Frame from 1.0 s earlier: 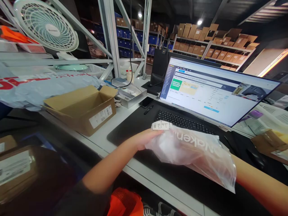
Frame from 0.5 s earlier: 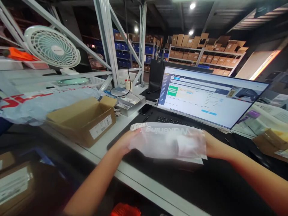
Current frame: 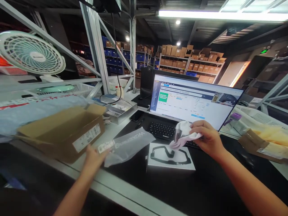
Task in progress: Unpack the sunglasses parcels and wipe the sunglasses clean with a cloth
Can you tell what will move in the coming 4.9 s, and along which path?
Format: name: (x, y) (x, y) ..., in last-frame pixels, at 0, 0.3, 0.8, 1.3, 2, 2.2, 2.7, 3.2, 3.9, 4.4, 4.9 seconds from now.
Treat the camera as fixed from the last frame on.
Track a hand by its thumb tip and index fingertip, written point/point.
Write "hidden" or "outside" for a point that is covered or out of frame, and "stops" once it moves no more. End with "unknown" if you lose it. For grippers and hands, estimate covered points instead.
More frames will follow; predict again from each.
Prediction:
white folded cloth socks: (184, 134) (157, 150) (155, 145) (157, 150) (171, 158) (171, 158) (164, 154) (165, 157) (166, 155) (165, 156) (172, 150)
left hand: (110, 147)/(96, 141) (139, 159)/(139, 143) (150, 140)/(153, 143) (153, 144)/(154, 147) (170, 161)/(169, 152) (169, 157)/(167, 151) (156, 142)/(156, 140) (168, 172)/(172, 156) (163, 164)/(172, 157) (165, 162)/(173, 160) (164, 155)/(168, 153)
right hand: (191, 135)/(190, 135) (167, 149)/(162, 151) (160, 146)/(166, 133) (170, 152)/(167, 154) (177, 160)/(175, 164) (178, 161)/(177, 167) (179, 163)/(178, 169) (179, 160)/(176, 166) (179, 165)/(176, 165) (175, 164)/(177, 168) (187, 150)/(184, 148)

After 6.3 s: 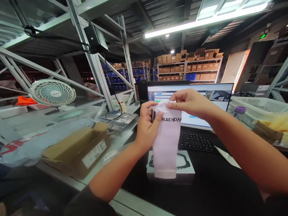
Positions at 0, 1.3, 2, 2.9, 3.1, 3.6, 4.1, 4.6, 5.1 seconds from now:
white folded cloth socks: (166, 139) (168, 143) (155, 167) (166, 162) (166, 162) (168, 161) (167, 161) (167, 164) (166, 164)
left hand: (163, 113)/(156, 105) (168, 151)/(166, 148) (153, 161)/(154, 152) (161, 171)/(163, 169) (159, 172)/(161, 173) (166, 169)/(168, 172) (167, 170)/(170, 170) (166, 174)/(169, 169) (169, 183)/(173, 185)
right hand: (165, 105)/(172, 108) (171, 112)/(175, 115) (161, 188)/(156, 179) (169, 174)/(167, 178) (169, 174)/(166, 176) (180, 158)/(178, 158) (169, 163)/(169, 163) (167, 166)/(169, 164) (176, 166)/(176, 164)

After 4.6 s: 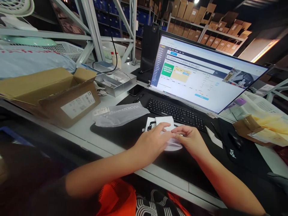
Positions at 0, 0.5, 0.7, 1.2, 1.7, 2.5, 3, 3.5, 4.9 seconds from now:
white folded cloth socks: (168, 133) (168, 133) (168, 134) (173, 132) (168, 132) (165, 133) (163, 134) stops
left hand: (165, 141)/(169, 138) (168, 149)/(170, 151) (169, 145)/(170, 146) (172, 138)/(176, 140) (167, 137)/(169, 142) (164, 142)/(165, 142) (161, 144)/(165, 145) (163, 145)/(166, 149) (159, 147)/(160, 146)
right hand: (171, 135)/(170, 134) (179, 137)/(179, 135) (180, 143)/(181, 140) (183, 137)/(182, 136) (177, 135)/(173, 132) (169, 141)/(168, 140) (168, 147)/(166, 145) (169, 148)/(167, 149) (170, 151)/(164, 147)

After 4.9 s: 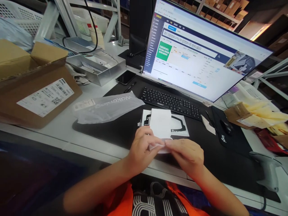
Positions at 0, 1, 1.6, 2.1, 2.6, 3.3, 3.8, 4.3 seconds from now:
white folded cloth socks: (161, 130) (161, 129) (161, 128) (162, 129) (160, 128) (162, 129) (163, 129) (170, 133)
left hand: (159, 144)/(160, 143) (159, 140)/(160, 139) (160, 140)/(160, 134) (158, 140)/(160, 135) (158, 141)/(156, 136) (160, 146)/(162, 143) (161, 148)/(165, 145) (164, 142)/(172, 140)
right hand: (171, 147)/(165, 145) (166, 143)/(166, 143) (167, 139)/(166, 142) (169, 140)/(163, 144) (168, 145)/(166, 146) (174, 147)/(168, 150) (174, 149)/(169, 155) (182, 164)/(182, 162)

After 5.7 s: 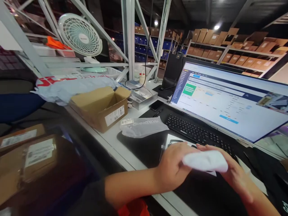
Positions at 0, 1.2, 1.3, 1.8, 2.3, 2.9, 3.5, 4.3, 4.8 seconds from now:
frosted plastic bag: (143, 127) (148, 129) (147, 129) (146, 128) (154, 111) (171, 136) (171, 136) (161, 124) (159, 124)
white folded cloth socks: (205, 161) (201, 145) (202, 145) (207, 148) (216, 136) (210, 161) (219, 164) (186, 143) (182, 135)
left hand: (193, 162)/(199, 154) (162, 123)/(162, 120) (160, 124)/(160, 121) (160, 123)/(161, 120) (163, 94)/(163, 96) (167, 158)/(168, 154) (161, 150)/(166, 153) (158, 137)/(167, 133) (165, 139)/(172, 127)
right hand: (231, 190)/(203, 149) (211, 150)/(203, 140) (212, 148)/(206, 139) (216, 148)/(209, 140) (228, 142)/(221, 132) (226, 171)/(215, 164) (226, 170)/(221, 160) (194, 144)/(196, 138) (196, 136)/(189, 131)

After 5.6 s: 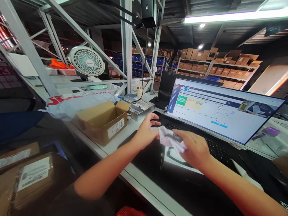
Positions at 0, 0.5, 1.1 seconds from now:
white folded cloth socks: (173, 140) (171, 130) (170, 136)
left hand: (159, 132)/(158, 119) (160, 131)/(162, 119) (161, 124)/(166, 112)
right hand: (178, 143)/(172, 134) (177, 127)/(175, 121) (168, 137)/(162, 129)

